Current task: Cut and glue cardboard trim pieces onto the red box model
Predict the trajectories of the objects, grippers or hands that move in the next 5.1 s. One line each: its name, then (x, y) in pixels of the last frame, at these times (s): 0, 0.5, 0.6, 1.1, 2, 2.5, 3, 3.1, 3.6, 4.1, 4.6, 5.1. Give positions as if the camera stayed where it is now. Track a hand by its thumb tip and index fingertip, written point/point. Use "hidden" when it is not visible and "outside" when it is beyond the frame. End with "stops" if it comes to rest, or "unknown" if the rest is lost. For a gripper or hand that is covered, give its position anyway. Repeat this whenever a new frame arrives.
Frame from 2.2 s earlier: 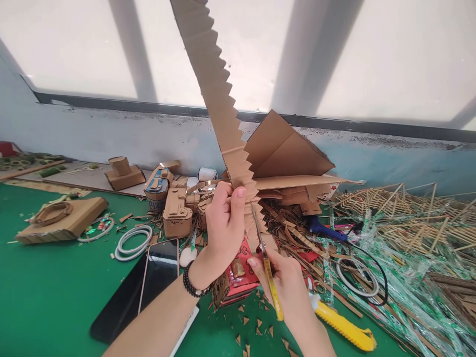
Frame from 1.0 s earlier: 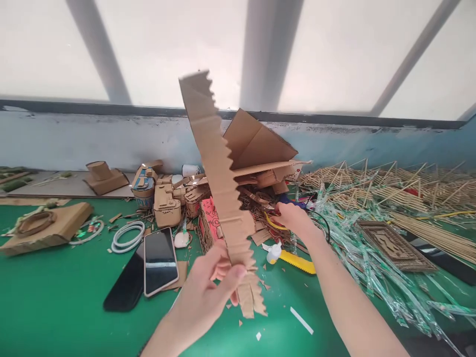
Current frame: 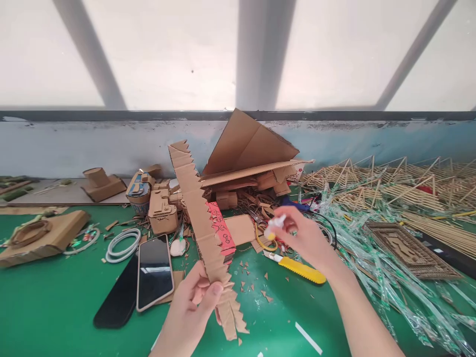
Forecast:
serrated cardboard strip: (204, 228) (193, 241) (201, 242) (250, 214) (154, 194) (190, 173) (205, 165) (210, 170) (207, 162) (257, 244) (257, 269) (270, 241)
small white glue bottle: (274, 227) (238, 209) stops
white marker with black cap: (168, 309) (168, 309) (168, 309) (168, 309) (165, 326) (164, 334) (251, 235) (264, 221) (258, 220) stops
yellow utility knife: (299, 268) (299, 268) (299, 268) (299, 268) (299, 268) (299, 268) (299, 268) (299, 268) (287, 262) (295, 243) (296, 229) (284, 237)
left hand: (222, 275)/(225, 275) (214, 289)/(217, 294) (219, 288)/(222, 295) (268, 261)/(261, 274) (193, 237)/(189, 237) (207, 214)/(197, 223) (216, 210)/(212, 217) (219, 212)/(216, 219) (220, 212)/(216, 224) (264, 280)/(259, 298) (264, 297)/(258, 312) (255, 298)/(262, 296)
right hand: (269, 225)/(271, 217) (239, 207)/(238, 196) (248, 201)/(247, 191) (280, 219)/(275, 218) (221, 273)/(223, 242) (172, 321)/(163, 313) (266, 246)/(257, 240) (271, 224)/(263, 222) (285, 263)/(281, 261) (298, 230)/(289, 226) (293, 221)/(292, 225) (272, 228)/(275, 233)

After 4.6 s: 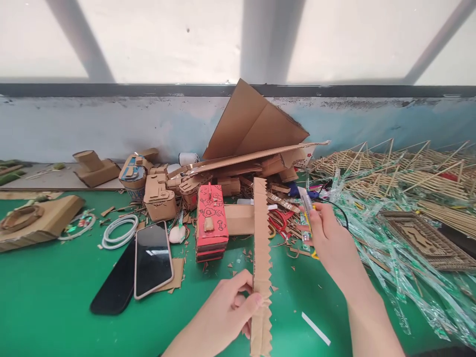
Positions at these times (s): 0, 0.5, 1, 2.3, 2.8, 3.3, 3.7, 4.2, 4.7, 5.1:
serrated cardboard strip: (262, 260) (276, 230) (285, 264) (265, 264) (272, 252) (270, 274) (282, 280) (301, 282) (304, 287) (296, 295)
yellow utility knife: (309, 218) (292, 228) (302, 248) (260, 229) (271, 220) (281, 236) (262, 218) (260, 219) (255, 235) (250, 242)
red cardboard box model: (213, 221) (213, 221) (213, 221) (191, 225) (191, 213) (195, 216) stops
left hand: (270, 291)/(262, 305) (259, 290)/(267, 288) (252, 243)/(254, 238) (197, 244)/(193, 231) (200, 231)/(195, 216) (257, 267)/(263, 251) (280, 285)/(269, 245) (298, 289)/(272, 251) (313, 314)/(280, 268) (308, 327)/(277, 279)
right hand: (304, 210)/(301, 213) (280, 217)/(283, 222) (280, 232)/(281, 238) (252, 228)/(256, 232) (260, 220)/(262, 222) (272, 239)/(279, 247) (264, 226)/(255, 218) (258, 224)/(250, 221) (260, 239)/(247, 235) (262, 254)/(245, 244)

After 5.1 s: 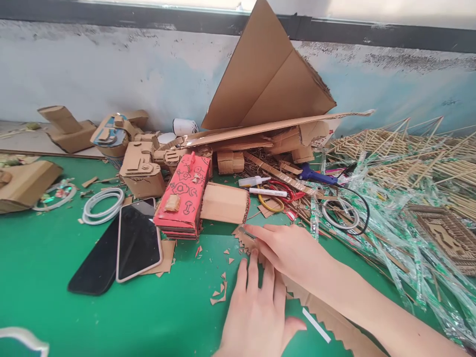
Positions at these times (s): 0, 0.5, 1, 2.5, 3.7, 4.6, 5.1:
serrated cardboard strip: (299, 293) (265, 295) (249, 277) (249, 277) (260, 263) (249, 246) (250, 239)
yellow utility knife: (253, 236) (235, 238) (238, 222) (214, 227) (243, 191) (250, 199) (240, 199)
red cardboard box model: (185, 195) (185, 195) (185, 195) (222, 129) (227, 129) stops
left hand: (306, 322)/(276, 269) (271, 309)/(251, 278) (208, 233)/(180, 209) (215, 120)/(199, 97) (248, 273)/(251, 252) (257, 260)/(242, 224) (247, 242)/(236, 213)
right hand: (262, 242)/(243, 229) (239, 239)/(226, 228) (234, 223)/(222, 215) (220, 233)/(218, 222) (236, 193)/(235, 189) (245, 194)/(236, 189) (237, 197)/(227, 190)

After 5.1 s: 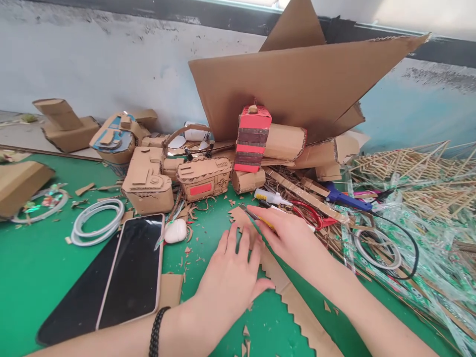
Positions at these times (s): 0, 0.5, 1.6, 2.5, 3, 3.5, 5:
serrated cardboard strip: (281, 283) (285, 290) (291, 296) (288, 294) (291, 297) (296, 304) (296, 314)
yellow utility knife: (264, 224) (248, 224) (244, 220) (245, 220) (244, 219) (243, 219) (243, 225)
left hand: (271, 279)/(256, 238) (270, 278)/(259, 235) (269, 277)/(260, 235) (243, 252)/(238, 221) (242, 248)/(238, 222) (243, 250)/(238, 222) (234, 243)/(241, 223)
right hand: (261, 222)/(247, 211) (249, 225)/(239, 214) (249, 225)/(242, 216) (252, 223)/(241, 215) (248, 223)/(242, 216) (248, 225)/(242, 218) (246, 231)/(241, 214)

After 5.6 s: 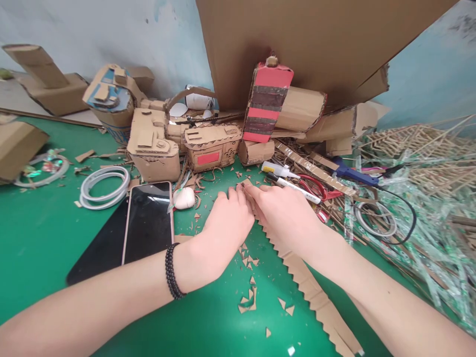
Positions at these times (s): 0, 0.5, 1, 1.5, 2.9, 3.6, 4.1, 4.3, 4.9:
yellow utility knife: (248, 193) (249, 193) (253, 195) (250, 195) (257, 201) (259, 205) (263, 211) (266, 215) (264, 211)
left hand: (239, 210)/(246, 191) (242, 210)/(246, 193) (251, 224)/(250, 197) (249, 218)/(251, 197) (239, 206)/(249, 186) (232, 206)/(250, 190) (234, 206)/(250, 190) (234, 205)/(250, 190) (233, 201)/(249, 185)
right hand: (255, 200)/(248, 185) (256, 200)/(248, 186) (261, 203)/(252, 187) (263, 205)/(251, 187) (275, 214)/(259, 198) (279, 219)/(260, 199) (280, 227)/(264, 207) (285, 234)/(266, 211) (276, 223)/(264, 208)

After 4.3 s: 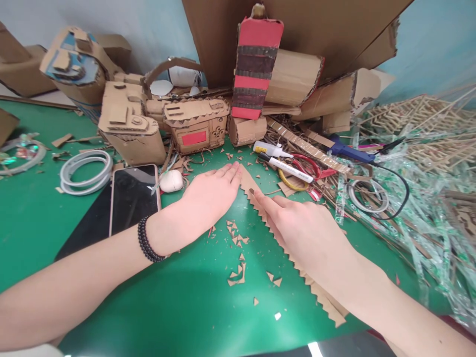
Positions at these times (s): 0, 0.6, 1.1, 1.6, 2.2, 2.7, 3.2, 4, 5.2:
serrated cardboard strip: (284, 244) (279, 238) (265, 216) (264, 216) (264, 215) (265, 213) (265, 214) (265, 210) (263, 209)
yellow utility knife: (255, 196) (253, 192) (236, 176) (237, 178) (243, 186) (249, 192) (253, 194) (253, 193) (260, 202)
left hand: (223, 188)/(239, 172) (221, 183)/(239, 167) (215, 174)/(229, 159) (217, 176)/(229, 159) (217, 175)/(228, 157) (217, 174)/(229, 157) (220, 175)/(233, 158) (239, 188)/(246, 182) (241, 192)/(248, 181)
right hand: (274, 213)/(256, 192) (265, 203)/(254, 189) (248, 183)/(237, 172) (253, 189)/(240, 174) (260, 200)/(246, 182) (270, 207)/(250, 187) (272, 212)/(254, 193) (268, 205)/(253, 191) (278, 217)/(262, 201)

